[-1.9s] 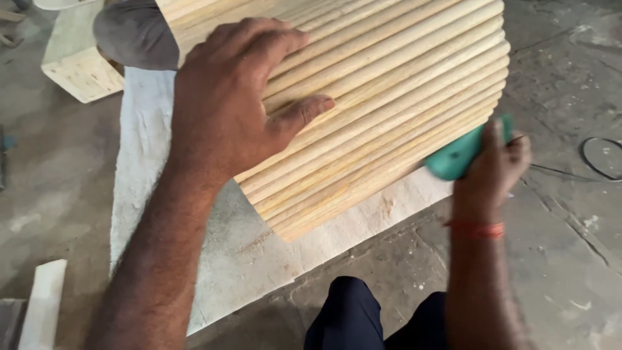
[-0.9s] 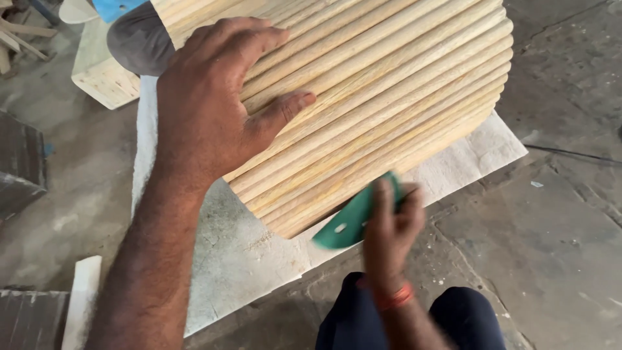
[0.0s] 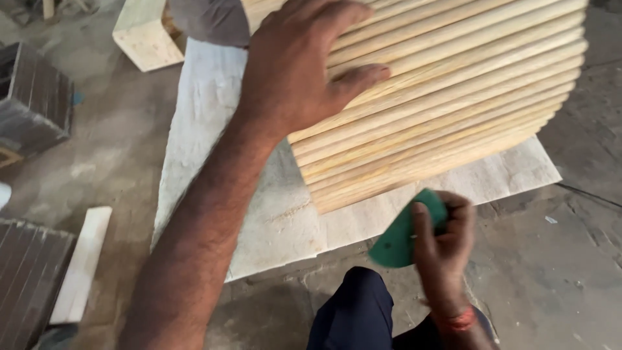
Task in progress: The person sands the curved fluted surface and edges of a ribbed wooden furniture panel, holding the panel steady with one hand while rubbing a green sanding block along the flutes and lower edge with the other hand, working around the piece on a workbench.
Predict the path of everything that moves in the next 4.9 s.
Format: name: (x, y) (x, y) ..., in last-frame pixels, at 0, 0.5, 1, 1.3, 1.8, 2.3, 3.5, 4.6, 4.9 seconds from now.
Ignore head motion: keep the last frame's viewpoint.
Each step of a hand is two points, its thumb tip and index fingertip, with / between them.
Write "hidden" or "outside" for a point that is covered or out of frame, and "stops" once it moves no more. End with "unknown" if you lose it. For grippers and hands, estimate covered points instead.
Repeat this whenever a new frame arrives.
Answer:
folded green sandpaper disc: (406, 231) (426, 175) (415, 181) (364, 198) (344, 208) (384, 195) (368, 198) (408, 187) (345, 208)
left hand: (379, 75)/(359, 13) (372, 75)/(342, 16) (360, 82)/(327, 19) (360, 76)/(326, 16) (362, 79)/(329, 14) (366, 79)/(332, 3) unknown
right hand: (418, 207)/(435, 197) (394, 202)/(383, 195) (391, 206)/(373, 197) (334, 220)/(324, 208) (316, 228)/(308, 217) (360, 216)/(349, 205) (352, 219)/(347, 207) (385, 203)/(380, 196) (329, 226)/(322, 217)

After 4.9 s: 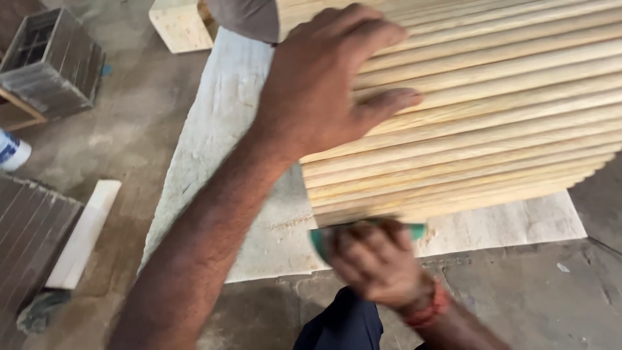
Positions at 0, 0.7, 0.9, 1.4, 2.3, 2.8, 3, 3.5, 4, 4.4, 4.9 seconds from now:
folded green sandpaper disc: (367, 233) (411, 220) (416, 219) (621, 229) (549, 262) (541, 220) (529, 220) (556, 207) (380, 238) (436, 224) (306, 304)
left hand: (420, 104)/(396, 37) (423, 105)/(406, 37) (428, 101)/(414, 35) (432, 108)/(416, 44) (444, 101)/(433, 37) (441, 102)/(427, 39) (446, 101)/(433, 36) (443, 98)/(433, 37) (445, 97)/(431, 35) (439, 95)/(422, 32) (443, 97)/(423, 34)
right hand: (348, 249)/(342, 240) (386, 237)/(385, 228) (383, 236)/(379, 224) outside (586, 238)/(582, 227) (592, 199)/(585, 201) (590, 198)/(582, 204) (600, 189)/(590, 196) (428, 216)/(423, 220) (477, 206)/(468, 213) (330, 271)/(332, 267)

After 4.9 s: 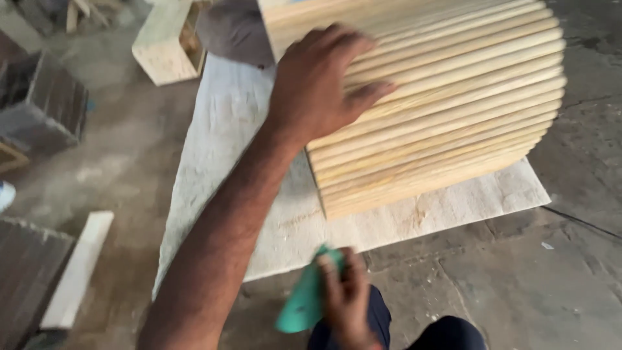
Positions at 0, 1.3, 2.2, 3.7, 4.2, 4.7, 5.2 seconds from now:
folded green sandpaper disc: (308, 294) (396, 196) (384, 203) (398, 195) (344, 214) (385, 198) (448, 182)
left hand: (388, 91)/(365, 47) (373, 90)/(343, 45) (374, 95)/(343, 47) (376, 93)/(349, 48) (376, 90)/(349, 47) (376, 87)/(352, 46) (387, 79)/(365, 37)
right hand: (326, 260)/(328, 257) (372, 219)/(363, 206) (363, 232)/(350, 218) (383, 218)/(369, 205) (331, 238)/(319, 223) (375, 242)/(363, 215) (544, 180)/(533, 172)

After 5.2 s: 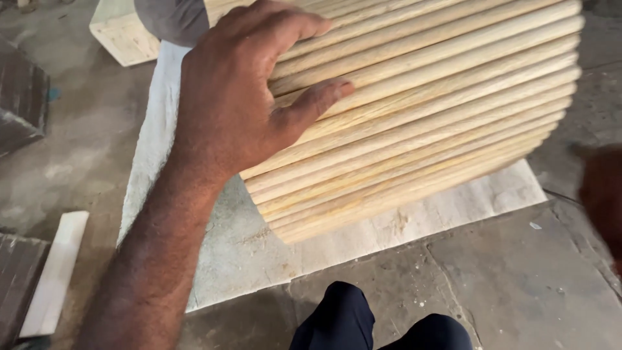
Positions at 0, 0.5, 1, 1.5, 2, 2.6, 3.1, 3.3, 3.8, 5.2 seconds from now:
folded green sandpaper disc: (427, 199) (505, 178) (533, 168) (485, 194) (412, 218) (405, 224) (387, 220) (402, 210) (366, 226) (397, 209)
left hand: (348, 90)/(317, 30) (344, 88)/(317, 38) (337, 85)/(314, 36) (340, 90)/(313, 36) (339, 88)/(304, 32) (336, 87)/(300, 35) (328, 87)/(290, 35) (321, 85)/(280, 33) (322, 87)/(280, 35) (325, 89)/(275, 33)
right hand: (532, 192)/(521, 183) (518, 179)/(510, 175) (479, 191)/(469, 178) (438, 205)/(430, 191) (362, 235)/(350, 218) (354, 242)/(343, 224) (355, 244)/(344, 221) (361, 240)/(345, 223) (330, 249)/(317, 231) (407, 219)/(383, 215)

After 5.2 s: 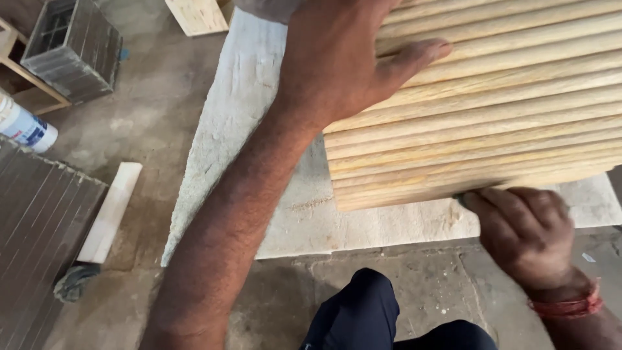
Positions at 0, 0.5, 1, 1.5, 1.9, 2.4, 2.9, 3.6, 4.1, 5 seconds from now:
folded green sandpaper disc: (471, 196) (458, 209) (417, 217) (474, 210) (399, 207) (465, 200) (472, 206) (439, 208) (474, 207) (390, 225)
left hand: (443, 56)/outside (443, 55)/outside (444, 51)/(415, 1) (447, 52)/outside (441, 54)/(407, 4) (441, 58)/outside (432, 57)/(398, 10) (441, 58)/outside (439, 59)/(404, 1) (437, 51)/(404, 10)
right hand: (479, 208)/(456, 199) (420, 224)/(399, 208) (378, 232)/(367, 214) (422, 215)/(406, 204) (360, 233)/(348, 216) (429, 217)/(411, 203) (434, 228)/(414, 207) (394, 229)/(379, 212) (438, 216)/(420, 203) (340, 238)/(331, 221)

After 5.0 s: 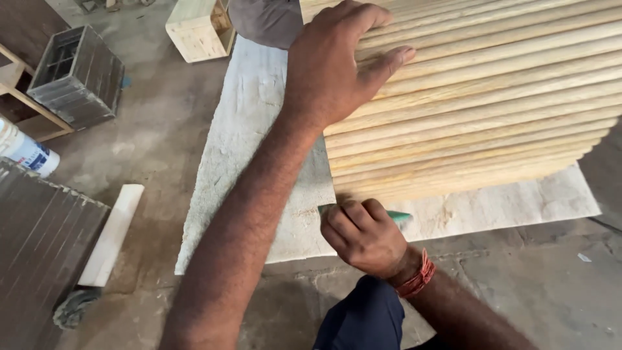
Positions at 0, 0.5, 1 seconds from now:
folded green sandpaper disc: (381, 215) (417, 343) outside
left hand: (413, 54)/(383, 20) (403, 185)/(403, 129) (349, 238)/(359, 203)
right hand: (336, 229)/(326, 213) (403, 332)/(407, 327) (430, 340)/(438, 340)

